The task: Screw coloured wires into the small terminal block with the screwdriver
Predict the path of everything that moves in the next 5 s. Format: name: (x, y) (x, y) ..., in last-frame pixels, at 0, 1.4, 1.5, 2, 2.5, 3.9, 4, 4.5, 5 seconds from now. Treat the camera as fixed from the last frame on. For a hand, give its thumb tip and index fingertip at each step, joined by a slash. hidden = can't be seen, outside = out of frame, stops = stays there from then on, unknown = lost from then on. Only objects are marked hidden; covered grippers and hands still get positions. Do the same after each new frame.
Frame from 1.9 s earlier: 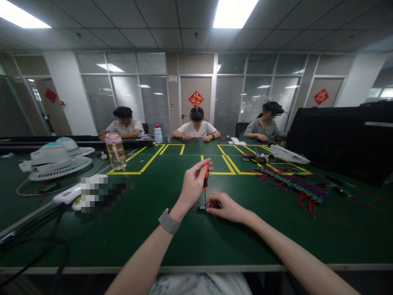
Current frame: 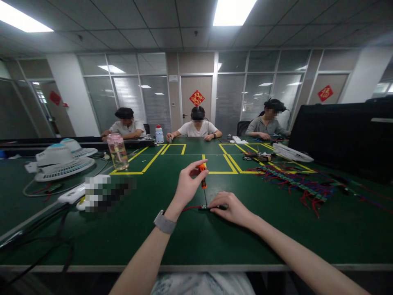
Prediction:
orange-handled screwdriver: (203, 179) (192, 205) (192, 204) (193, 204) (193, 204) (183, 177) (183, 177) (188, 179) (189, 179)
small terminal block with coloured wires: (204, 207) (207, 208) (207, 208) (206, 208) (207, 207) (205, 204) (211, 202) (284, 213) (298, 216)
left hand: (209, 171)/(208, 161) (203, 211)/(204, 206) (202, 210)/(203, 207) (201, 210)/(205, 205) (202, 209)/(205, 204) (193, 169)/(193, 168) (194, 169)/(194, 169) (197, 172)/(198, 172) (199, 173)/(199, 173)
right hand: (211, 210)/(207, 210) (211, 209)/(208, 211) (212, 209)/(207, 208) (210, 208)/(207, 211) (211, 208)/(208, 211) (211, 204)/(209, 207) (216, 202)/(214, 204) (291, 219)/(292, 218) (306, 221)/(305, 220)

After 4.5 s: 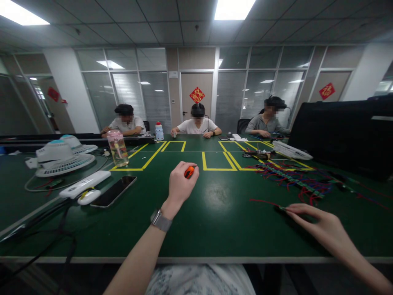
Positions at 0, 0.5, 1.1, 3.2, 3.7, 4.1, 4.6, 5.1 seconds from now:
small terminal block with coloured wires: (282, 208) (297, 211) (293, 211) (325, 198) stops
right hand: (289, 214)/(289, 214) (303, 216)/(302, 215) (296, 215)/(297, 215) (337, 211)/(324, 199) (335, 212)/(323, 197) (336, 210)/(328, 193) (356, 204)/(360, 192) (267, 162)/(263, 160)

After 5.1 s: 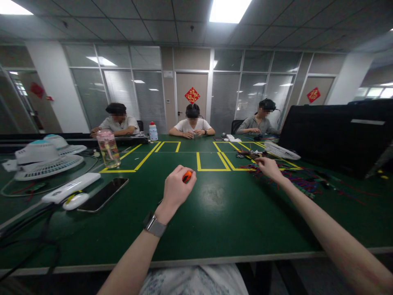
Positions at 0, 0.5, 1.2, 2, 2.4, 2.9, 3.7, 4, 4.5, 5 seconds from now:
small terminal block with coloured wires: hidden hidden (228, 169) (231, 167) (232, 165) (229, 166) (234, 165) (241, 160) (238, 166) (236, 166)
right hand: (259, 162)/(255, 161) (249, 166)/(249, 165) (227, 165)/(229, 165) (231, 167)/(231, 164) (231, 167)/(229, 165) (229, 167)/(228, 166) (235, 161)/(235, 162) (237, 160)/(239, 163) (236, 164)/(238, 166) (234, 164)/(236, 167)

